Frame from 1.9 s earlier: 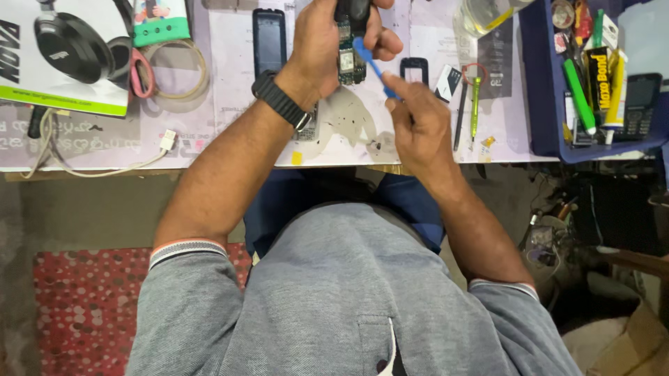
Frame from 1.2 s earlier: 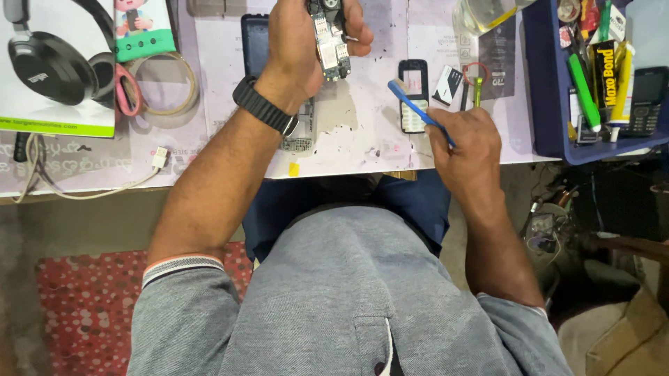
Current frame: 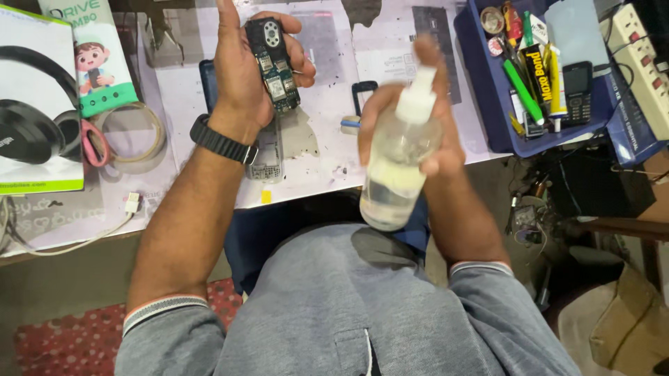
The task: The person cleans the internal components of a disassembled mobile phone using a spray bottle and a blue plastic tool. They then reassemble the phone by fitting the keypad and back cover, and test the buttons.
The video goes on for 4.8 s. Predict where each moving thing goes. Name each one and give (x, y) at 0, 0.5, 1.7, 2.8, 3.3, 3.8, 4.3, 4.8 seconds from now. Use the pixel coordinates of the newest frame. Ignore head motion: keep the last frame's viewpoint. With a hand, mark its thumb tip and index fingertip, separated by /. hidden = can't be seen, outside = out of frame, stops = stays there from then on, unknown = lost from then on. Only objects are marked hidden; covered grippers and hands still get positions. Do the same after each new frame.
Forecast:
phone circuit board: (273, 65) (274, 62) (279, 60) (280, 65) (280, 71) (279, 83) (282, 84) (275, 65)
blue toothbrush: (351, 122) (351, 122) (351, 122) (351, 122) (351, 122) (351, 122) (400, 122) (312, 126)
clear spray bottle: (400, 157) (367, 157) (333, 135) (342, 152) hidden hidden hidden (382, 37)
left hand: outside/(292, 29) outside/(294, 26) (248, 5)/(296, 23) (249, 16)/(294, 38) (247, 16)/(294, 49) (254, 32)/(289, 62) (258, 33)/(296, 59) (240, 15)/(283, 53)
right hand: (423, 164)/(426, 43) (369, 166)/(367, 62) (322, 134)/(320, 64) (327, 144)/(337, 86) unknown

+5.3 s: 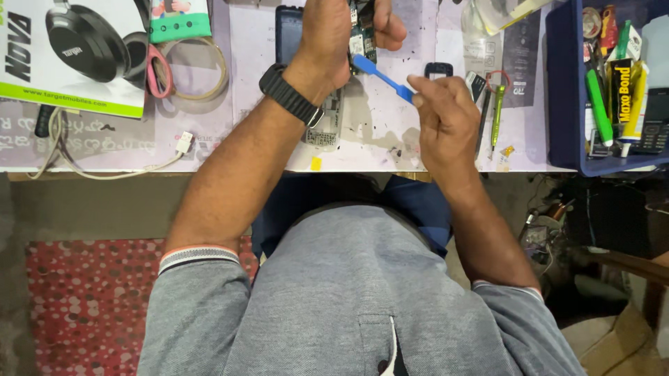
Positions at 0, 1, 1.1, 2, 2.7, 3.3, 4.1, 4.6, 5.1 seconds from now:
phone circuit board: (362, 27) (369, 28) (364, 24) (368, 30) (355, 53) (351, 61) (344, 62) (339, 60) (339, 62)
blue toothbrush: (402, 92) (419, 92) (423, 82) (413, 85) (411, 146) (428, 144) (404, 141) (407, 145) (411, 146)
left hand: outside/(380, 8) outside outside outside outside/(388, 12) outside/(380, 22) (284, 7)/(377, 19) (297, 3)/(367, 17) (295, 5)/(356, 36)
right hand: (418, 106)/(405, 85) (432, 86)/(426, 76) (428, 88)/(421, 75) (398, 94)/(405, 65) (390, 129)/(395, 91) (395, 128)/(400, 92) (383, 128)/(383, 98) (391, 132)/(390, 118) (396, 132)/(392, 104)

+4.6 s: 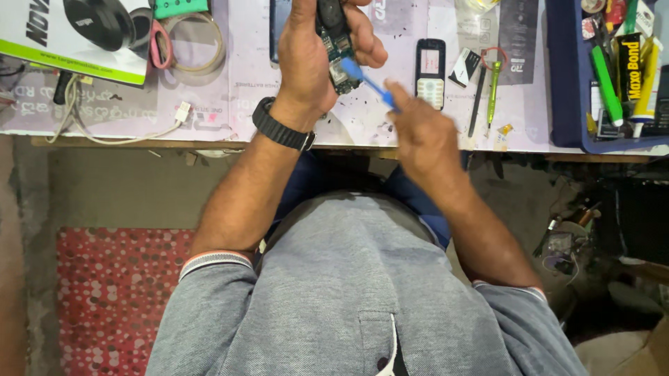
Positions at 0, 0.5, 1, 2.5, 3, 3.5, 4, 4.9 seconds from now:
phone circuit board: (337, 45) (336, 47) (337, 46) (345, 53) (337, 54) (341, 56) (343, 57) (347, 58)
blue toothbrush: (386, 97) (395, 98) (390, 105) (385, 89) (370, 92) (389, 80) stops
left hand: outside/(363, 4) outside/(353, 22) outside/(347, 24) outside/(371, 15) outside/(363, 17) (303, 4)/(368, 20) outside/(367, 23) outside/(363, 49)
right hand: (391, 118)/(389, 103) (396, 119)/(390, 89) (391, 122)/(387, 92) (391, 108)/(389, 86) (385, 107)/(381, 78) (393, 104)/(393, 83) (381, 109)/(384, 89) (390, 104)/(390, 72)

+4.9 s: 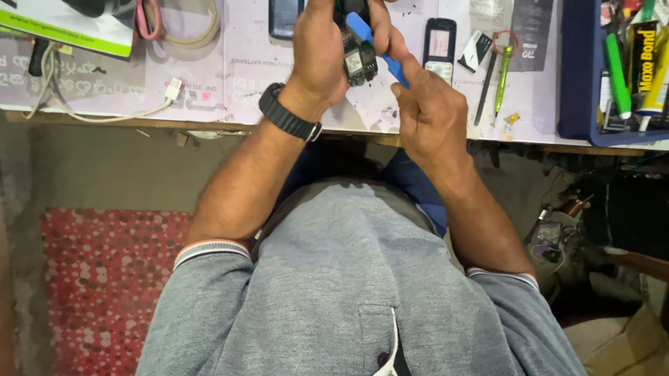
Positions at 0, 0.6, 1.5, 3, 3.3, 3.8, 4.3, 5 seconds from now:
phone circuit board: (356, 39) (349, 39) (341, 31) (351, 40) (347, 40) (344, 41) (340, 41) (347, 40)
blue toothbrush: (393, 67) (391, 88) (384, 98) (384, 86) (384, 87) (383, 87) (381, 83) (394, 79)
left hand: outside/(373, 30) outside/(367, 31) outside/(356, 18) outside/(367, 32) outside/(364, 34) outside/(359, 36) outside/(360, 33) outside/(364, 24)
right hand: (397, 91)/(401, 57) (394, 103)/(394, 72) (393, 115)/(388, 85) (392, 101)/(392, 69) (394, 104)/(392, 70) (391, 103)/(388, 73) (389, 102)/(387, 70) (402, 96)/(399, 65)

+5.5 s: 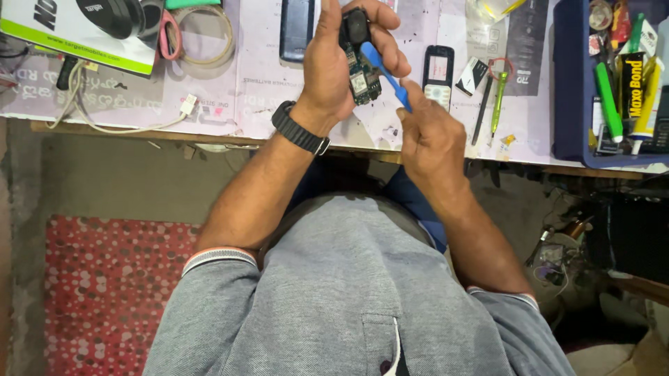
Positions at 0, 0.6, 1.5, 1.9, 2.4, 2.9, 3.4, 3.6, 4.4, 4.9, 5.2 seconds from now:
phone circuit board: (361, 56) (361, 60) (359, 65) (357, 70) (353, 72) (347, 68) (343, 64) (342, 66) (347, 67) (345, 62) (347, 60)
blue toothbrush: (399, 92) (411, 94) (405, 70) (416, 69) (409, 87) (379, 116) (378, 124) (391, 120) (395, 118) (383, 127) (384, 123)
left hand: outside/(389, 24) outside/(397, 26) (319, 4)/(398, 22) (316, 14)/(401, 30) (317, 8)/(394, 28) (317, 3)/(374, 44) (315, 7)/(368, 39) outside/(367, 37) (322, 2)/(374, 46) (319, 1)/(366, 38) (324, 7)/(367, 37)
right hand: (403, 113)/(406, 82) (409, 115)/(409, 90) (410, 94)/(409, 56) (408, 93)/(413, 55) (420, 107)/(420, 71) (390, 132)/(389, 100) (395, 134)/(389, 108) (400, 132)/(396, 102) (409, 129)/(405, 99) (398, 140)/(393, 111) (398, 139)/(397, 111)

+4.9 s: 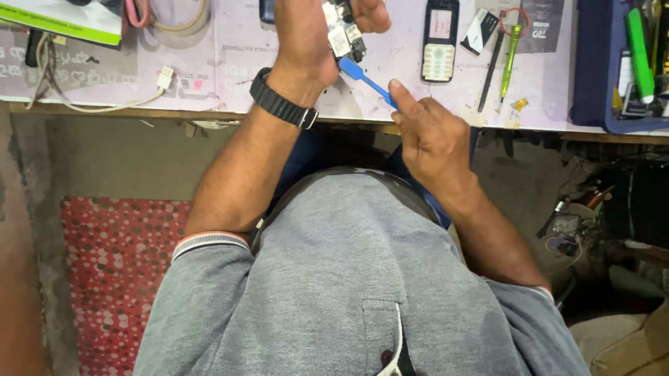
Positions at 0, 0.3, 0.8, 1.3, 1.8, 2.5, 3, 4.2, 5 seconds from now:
phone circuit board: (343, 23) (345, 21) (363, 25) (355, 57) (341, 72) (344, 41) (355, 49) (360, 50) (364, 53)
blue toothbrush: (387, 97) (389, 93) (408, 33) (394, 32) (345, 25) (431, 64) (418, 70) (437, 66) (424, 76)
left hand: outside outside outside (300, 76)/(403, 46) (385, 58)/(403, 44) (383, 43)/(373, 22) (388, 48)/(382, 30) (395, 47)/(388, 28) (398, 48)/(394, 37)
right hand: (404, 112)/(398, 79) (404, 110)/(403, 78) (377, 63)/(386, 46) (423, 31)/(408, 11) (389, 17)/outside (439, 82)/(439, 50) (434, 89)/(427, 58) (441, 88)/(438, 61) (437, 85)/(438, 59)

